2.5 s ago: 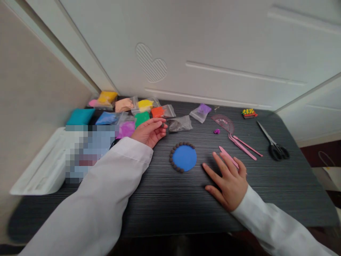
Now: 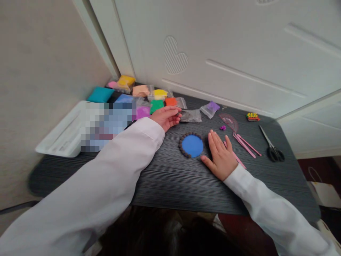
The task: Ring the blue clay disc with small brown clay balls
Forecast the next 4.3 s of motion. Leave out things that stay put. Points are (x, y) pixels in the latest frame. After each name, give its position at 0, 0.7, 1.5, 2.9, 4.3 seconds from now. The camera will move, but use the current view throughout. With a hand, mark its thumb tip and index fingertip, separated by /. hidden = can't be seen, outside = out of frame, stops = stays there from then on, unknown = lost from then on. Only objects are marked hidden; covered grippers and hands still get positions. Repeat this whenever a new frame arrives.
right hand: (201, 163)/(208, 139) (206, 163)/(213, 142) (206, 164)/(213, 144) (203, 162)/(210, 141) (205, 167)/(211, 145)

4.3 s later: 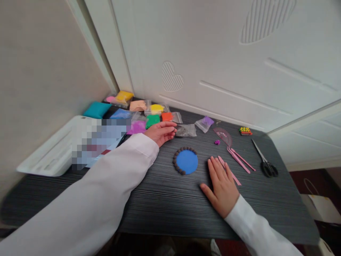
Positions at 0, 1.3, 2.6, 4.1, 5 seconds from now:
small brown clay ball: hidden hidden hidden (224, 163) (215, 152)
left hand: (174, 129)/(175, 125) (174, 131)/(176, 125) (175, 131)/(176, 125) (174, 130)/(176, 125) (180, 136)/(181, 134)
right hand: (200, 181)/(206, 158) (196, 180)/(203, 157) (201, 174)/(207, 152) (227, 164)/(218, 163) (215, 156)/(216, 149)

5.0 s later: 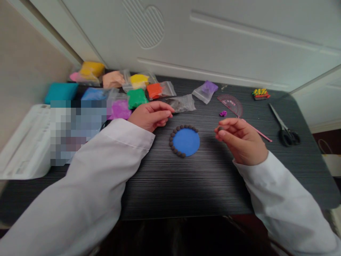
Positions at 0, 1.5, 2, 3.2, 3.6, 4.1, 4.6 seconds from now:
small brown clay ball: (220, 129) (196, 130) (196, 130) (196, 130) (195, 129) (195, 127) hidden
left hand: (172, 114)/(173, 111) (189, 128)/(193, 125) (189, 127)/(193, 126) (188, 126)/(191, 125) (188, 126)/(191, 126) (189, 126)/(191, 124) (187, 125)/(191, 120)
right hand: (220, 134)/(221, 125) (199, 134)/(197, 131) (199, 134)/(198, 132) (200, 134)/(198, 129) (198, 136)/(193, 128) (199, 135)/(196, 125) (215, 128)/(208, 122)

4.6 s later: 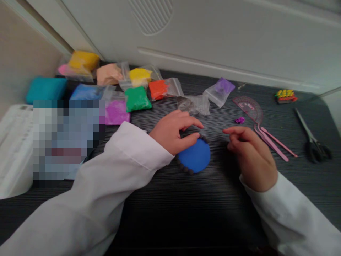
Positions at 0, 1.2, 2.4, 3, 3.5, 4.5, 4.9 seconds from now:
small brown clay ball: hidden (256, 131) (209, 173) (202, 176) (194, 174) stops
left hand: (197, 135)/(202, 128) (188, 176)/(190, 163) (183, 170)/(187, 154) (190, 179)/(193, 168) (190, 177)/(193, 168) stops
right hand: (232, 141)/(223, 132) (259, 133)/(252, 129) (213, 178)/(208, 168) (205, 184)/(201, 174) (200, 182)/(197, 173) stops

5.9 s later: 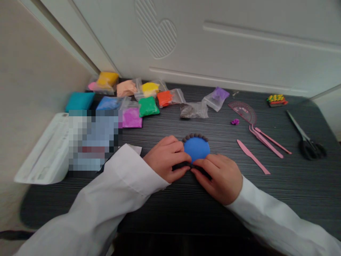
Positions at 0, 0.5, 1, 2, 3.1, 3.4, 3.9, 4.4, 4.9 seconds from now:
small brown clay lump: hidden hidden hidden hidden (160, 120) (165, 119) (179, 137) (195, 156) hidden
left hand: (188, 166)/(191, 162) (192, 170)/(194, 162) (194, 169)/(195, 164) (155, 117)/(159, 105) (161, 120)/(156, 120) (164, 120)/(163, 116) (166, 127)/(161, 125) (198, 168)/(194, 157) (180, 133)/(178, 129)
right hand: (196, 173)/(194, 166) (200, 174)/(197, 166) (202, 172)/(198, 167) (224, 149)/(223, 138) (237, 143)/(233, 134) (236, 145)/(233, 136) (234, 148)/(231, 140) (212, 171)/(212, 160) (226, 158)/(228, 156)

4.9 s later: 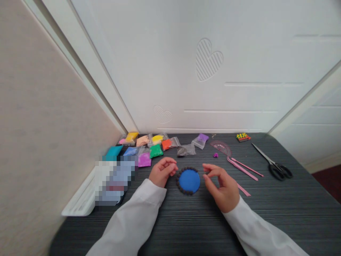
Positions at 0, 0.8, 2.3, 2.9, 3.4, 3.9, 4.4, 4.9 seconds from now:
clear bag of brown clay: (186, 150) (186, 148) (188, 164) (191, 166) (190, 167) (185, 158) (181, 152) (184, 155)
left hand: (176, 166)/(175, 164) (183, 154)/(184, 149) (184, 162)/(184, 156) (190, 165)/(187, 160) (191, 166)/(188, 161) unknown
right hand: (205, 180)/(206, 178) (206, 168)/(201, 164) (196, 164)/(190, 161) (194, 166)/(190, 162) (195, 167)/(193, 166) (213, 160)/(212, 159) (208, 160)/(208, 157) (199, 162)/(197, 159)

